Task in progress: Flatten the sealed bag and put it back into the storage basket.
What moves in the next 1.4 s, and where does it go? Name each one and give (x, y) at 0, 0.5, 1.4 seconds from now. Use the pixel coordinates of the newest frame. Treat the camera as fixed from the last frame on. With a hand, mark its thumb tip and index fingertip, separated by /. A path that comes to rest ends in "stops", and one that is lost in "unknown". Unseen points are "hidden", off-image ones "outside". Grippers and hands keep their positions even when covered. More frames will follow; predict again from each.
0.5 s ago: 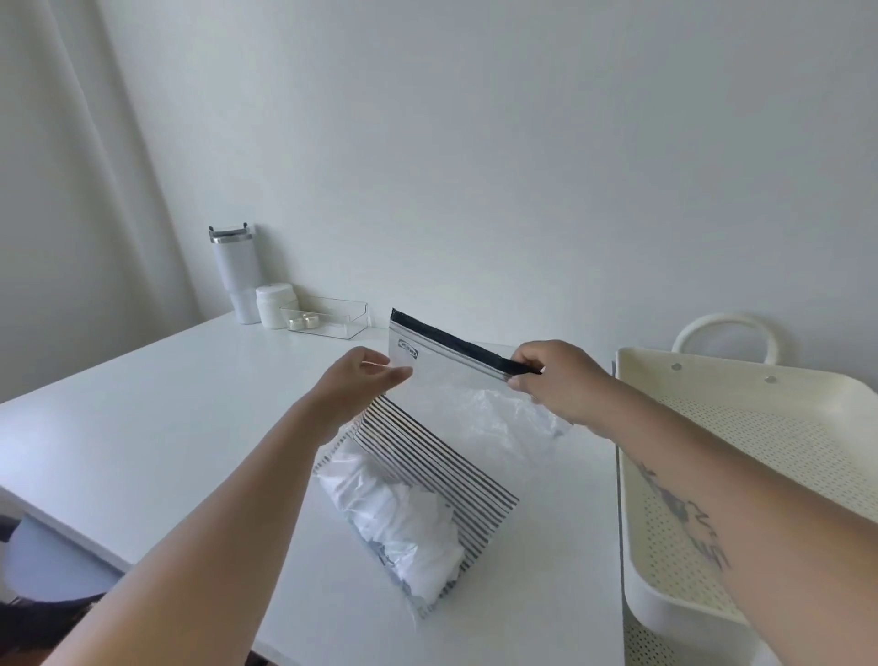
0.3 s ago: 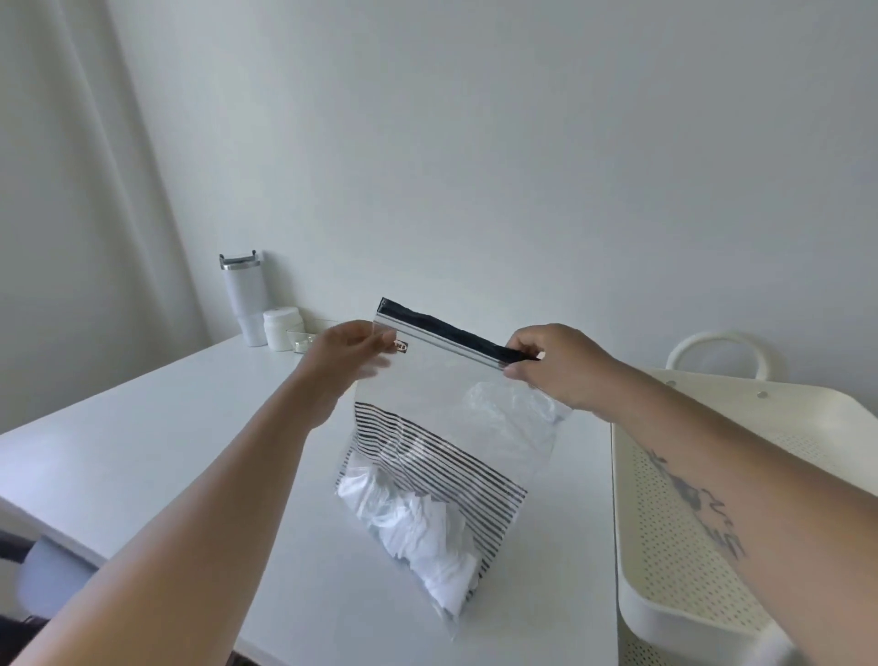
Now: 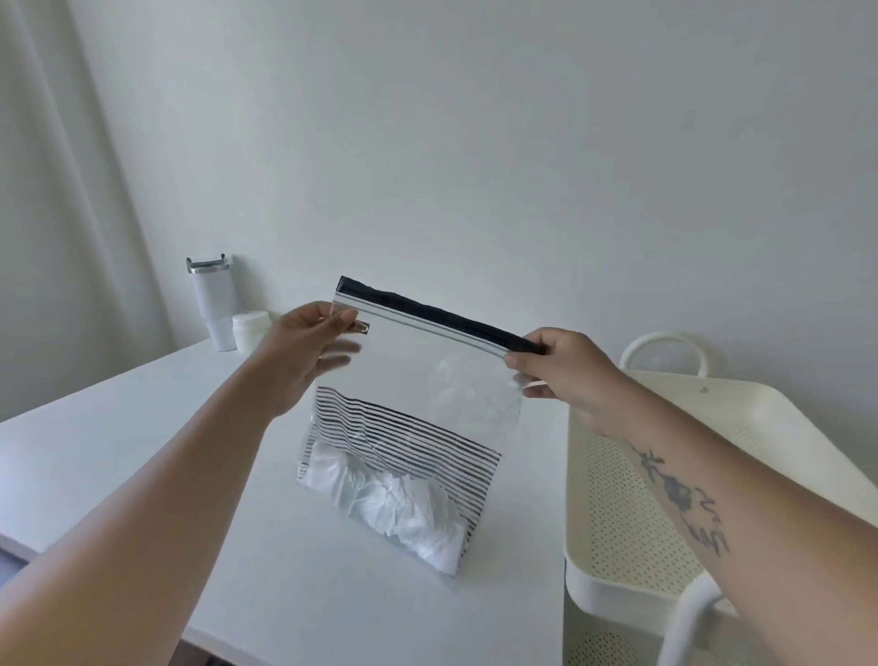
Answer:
clear striped zip bag with white pads: (413, 420) (596, 316) (700, 463)
left hand: (354, 313)/(352, 319) (505, 199)/(500, 210) (627, 373)/(611, 372)
right hand: (506, 361)/(510, 360) (723, 212)/(729, 209) (774, 384)/(784, 369)

